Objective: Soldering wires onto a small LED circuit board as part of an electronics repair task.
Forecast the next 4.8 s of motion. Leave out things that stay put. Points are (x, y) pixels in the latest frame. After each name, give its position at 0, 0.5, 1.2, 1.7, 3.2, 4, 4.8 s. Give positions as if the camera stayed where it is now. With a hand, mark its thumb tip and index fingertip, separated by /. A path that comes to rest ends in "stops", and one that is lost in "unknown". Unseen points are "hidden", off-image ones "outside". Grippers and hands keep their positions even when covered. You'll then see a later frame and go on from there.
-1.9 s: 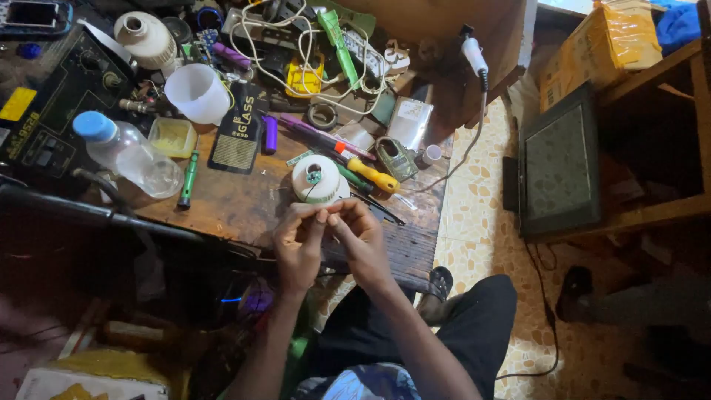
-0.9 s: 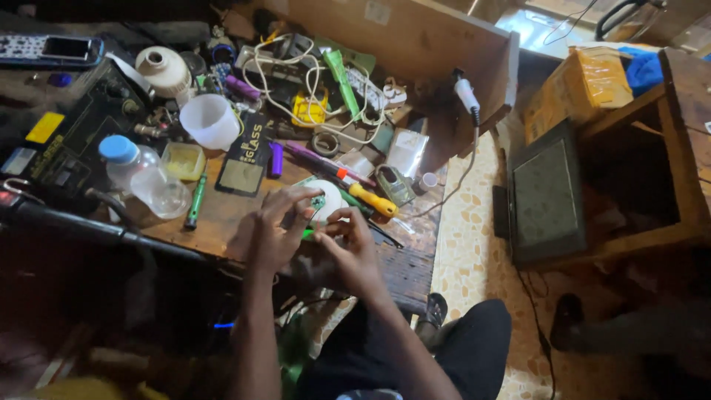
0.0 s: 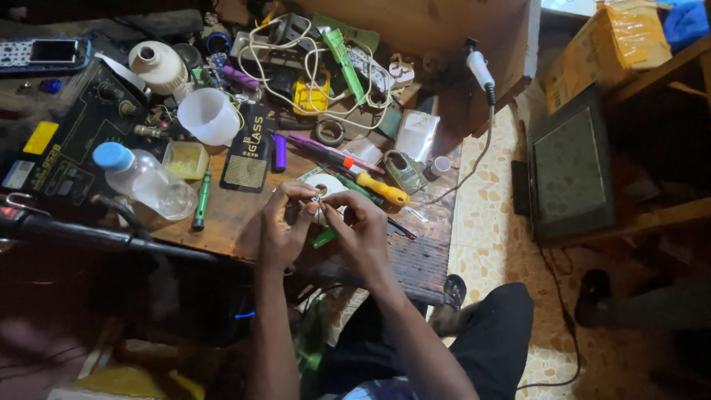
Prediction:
small green circuit board with wires: (315, 201) (320, 203) (324, 205) (324, 203) (323, 207) stops
left hand: (319, 200)/(314, 197) (328, 207)/(315, 200) (330, 209)/(321, 199) (320, 200)/(321, 196) (325, 212)/(319, 204) (330, 211)/(323, 203) (336, 214)/(331, 205)
right hand: (320, 203)/(321, 201) (326, 207)/(327, 205) (334, 207)/(332, 204) (330, 203)/(331, 201) (326, 206)/(328, 205) (331, 207)/(331, 205) (333, 209)/(333, 209)

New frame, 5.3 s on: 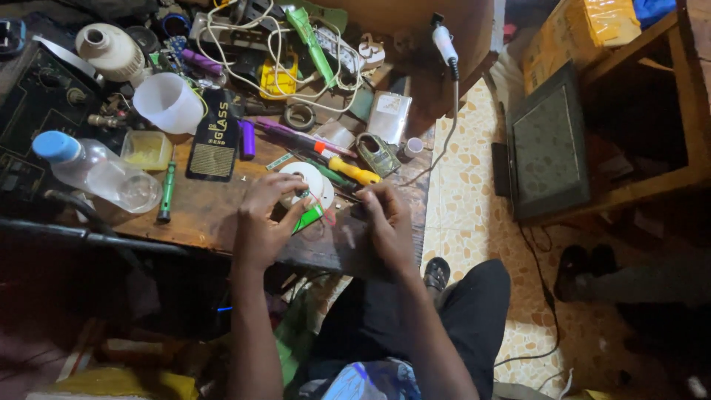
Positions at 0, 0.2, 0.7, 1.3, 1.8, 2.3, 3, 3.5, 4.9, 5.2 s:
soldering iron with white handle: (444, 43) (444, 43) (444, 43) (444, 43) (443, 44) (398, 125) (332, 331) (333, 326) (427, 296) (437, 278)
small thin metal blade: hidden hidden hidden hidden (426, 221) (486, 256) (404, 274) hidden hidden hidden
left hand: (310, 199)/(307, 187) (308, 200)/(302, 186) (300, 269)/(310, 221) (367, 229)/(367, 203) (467, 40)/(431, 45) (429, 165)/(425, 118) (328, 353)/(330, 332) (321, 341)/(327, 336) (441, 327)/(438, 308) (449, 326)/(444, 298)
right hand: (368, 195)/(360, 191) (386, 233)/(383, 212) (371, 378)/(347, 309) (398, 203)/(441, 169) (431, 221)/(434, 232) (492, 265)/(494, 257) (409, 276)/(409, 278) (396, 261)/(388, 263) unknown

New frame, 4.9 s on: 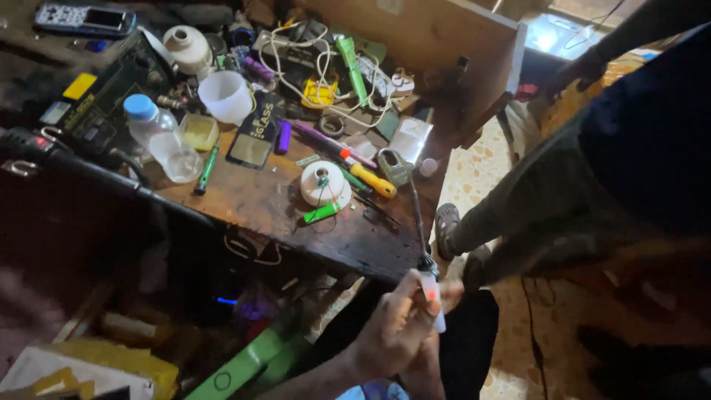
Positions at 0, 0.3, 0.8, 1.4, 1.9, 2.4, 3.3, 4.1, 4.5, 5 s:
soldering iron with white handle: (430, 289) (442, 279) (440, 255) (414, 244) (414, 247) (415, 244) (403, 237) (397, 235) stops
left hand: (441, 303)/(440, 291) (448, 303)/(446, 284) (279, 194)/(273, 179) (281, 191)/(282, 184) (272, 188)/(277, 186) (283, 193)/(281, 200) (313, 186)/(311, 190) (321, 184)/(318, 188) stops

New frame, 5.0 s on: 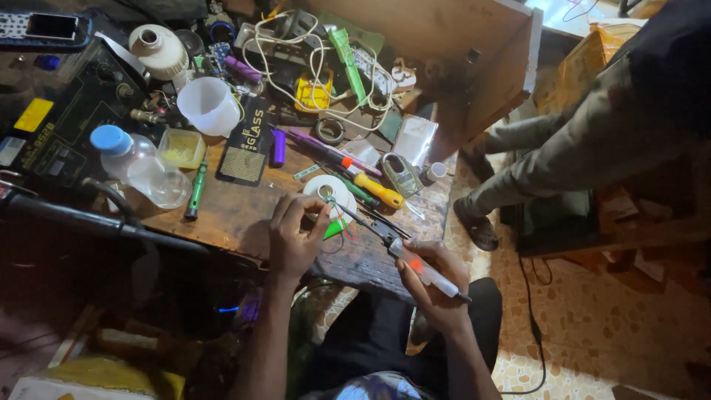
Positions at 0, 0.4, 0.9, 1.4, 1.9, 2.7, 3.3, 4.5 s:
soldering iron with white handle: (412, 262) (415, 262) (412, 262) (411, 261) (415, 260) (418, 264) (459, 248) (482, 68)
left hand: (326, 205)/(322, 208) (320, 204)/(318, 207) (324, 207)/(323, 207) (325, 206)/(323, 210) (326, 208)/(325, 210) (325, 208)/(323, 209) (273, 203)/(279, 207) (296, 203)/(291, 194)
right hand: (401, 263)/(406, 249) (402, 263)/(407, 249) (399, 263)/(405, 247) (399, 262)/(405, 248) (402, 265)/(409, 248) (403, 265)/(409, 250) (441, 242)/(452, 231) (367, 218)/(364, 203)

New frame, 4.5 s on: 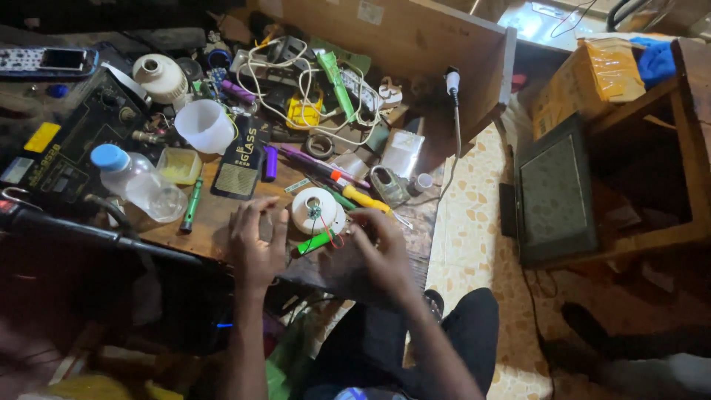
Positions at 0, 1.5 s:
left hand: (283, 211)/(278, 203) (324, 226)/(322, 208)
right hand: (353, 225)/(350, 211) (334, 219)/(332, 214)

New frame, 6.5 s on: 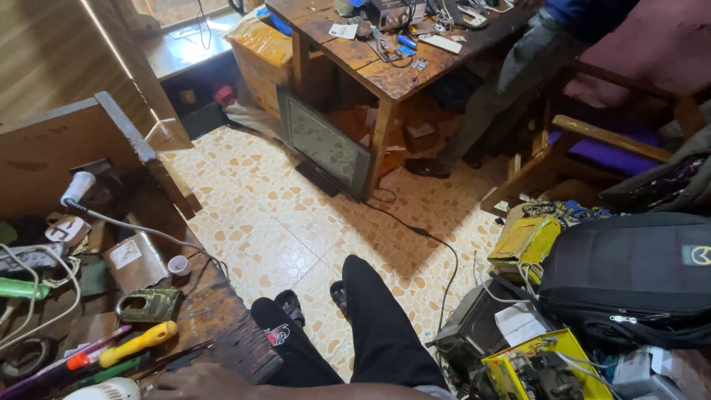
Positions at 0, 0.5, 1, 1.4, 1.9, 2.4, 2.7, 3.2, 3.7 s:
soldering iron with white handle: (78, 187) (78, 187) (78, 187) (78, 187) (78, 187) (78, 187) (61, 195) (148, 235) (230, 381)
right hand: outside/(145, 397) outside (156, 399)/(150, 399) (154, 391)/(148, 393) (159, 381)/(145, 372) (87, 225)/(79, 171) (57, 203)/(44, 191) (156, 243)/(155, 246) (229, 388)/(234, 368)

